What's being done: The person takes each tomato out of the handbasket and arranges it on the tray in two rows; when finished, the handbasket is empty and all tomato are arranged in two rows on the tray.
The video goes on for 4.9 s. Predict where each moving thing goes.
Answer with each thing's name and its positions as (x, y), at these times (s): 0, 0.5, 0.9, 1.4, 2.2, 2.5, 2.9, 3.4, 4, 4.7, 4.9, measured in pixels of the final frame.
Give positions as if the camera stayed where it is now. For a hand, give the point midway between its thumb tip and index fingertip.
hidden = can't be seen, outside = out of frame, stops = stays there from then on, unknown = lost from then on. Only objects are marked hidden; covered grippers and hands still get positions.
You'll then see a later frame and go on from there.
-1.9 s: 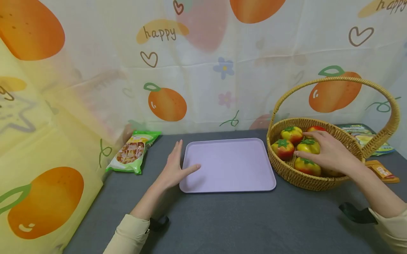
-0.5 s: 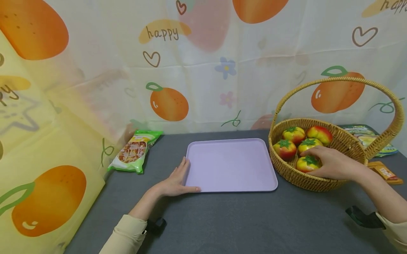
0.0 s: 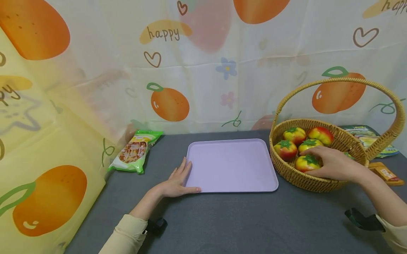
red and yellow tomato: (308, 164) (305, 157) (298, 152) (284, 147) (252, 147) (241, 148) (229, 149) (219, 150) (208, 149) (203, 148) (203, 148)
right hand: (297, 165) (296, 154) (291, 147) (278, 141) (245, 142) (235, 143) (222, 145) (212, 147) (202, 146) (196, 145) (195, 146)

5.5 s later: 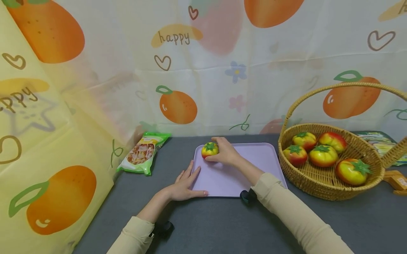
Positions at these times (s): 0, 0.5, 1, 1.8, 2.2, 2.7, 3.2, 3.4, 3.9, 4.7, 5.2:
right hand: (206, 148) (212, 148) (222, 148) (259, 145) (276, 145) (286, 148) (284, 149) (284, 149) (284, 152) (287, 149) (291, 146)

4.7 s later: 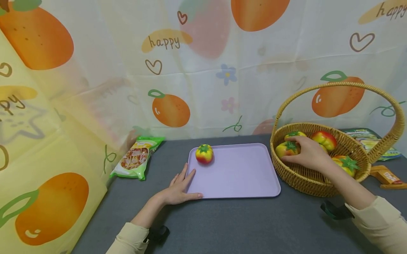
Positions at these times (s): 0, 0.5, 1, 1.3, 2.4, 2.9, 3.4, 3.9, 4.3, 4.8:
red and yellow tomato: (287, 150) (290, 148) (284, 146) (277, 145) (245, 152) (235, 152) (230, 153) (228, 153) stops
right hand: (279, 148) (282, 145) (277, 143) (270, 142) (238, 150) (228, 150) (223, 150) (221, 151) (221, 151) (225, 150)

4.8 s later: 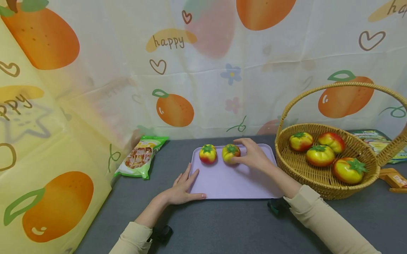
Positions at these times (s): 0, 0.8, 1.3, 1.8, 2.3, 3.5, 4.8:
mostly yellow tomato: (320, 156) (320, 156) (320, 156) (320, 156) (320, 155) (318, 155) (304, 154)
right hand: (228, 150) (246, 147) (263, 144) (283, 144) (303, 146) (307, 152) (293, 151)

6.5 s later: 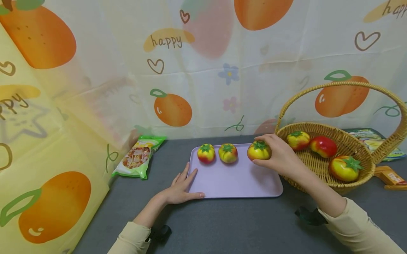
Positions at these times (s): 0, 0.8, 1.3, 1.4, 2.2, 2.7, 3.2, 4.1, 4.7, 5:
mostly yellow tomato: (259, 151) (249, 154) stops
right hand: (250, 151) (242, 152) (242, 152) (242, 152) (241, 151) (244, 150) (256, 148) (291, 143) (308, 143) (307, 146)

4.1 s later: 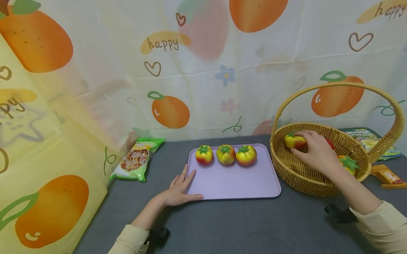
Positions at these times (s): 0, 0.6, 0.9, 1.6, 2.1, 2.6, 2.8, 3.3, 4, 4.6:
mostly red tomato: (328, 144) (316, 147) (315, 149) (313, 150) (312, 150) (312, 150) (312, 148) (303, 148) (281, 147) (259, 156)
right hand: (288, 143) (305, 143) (304, 146) (305, 151) (305, 151) (304, 150) (303, 149) (295, 147) (274, 146) (251, 156)

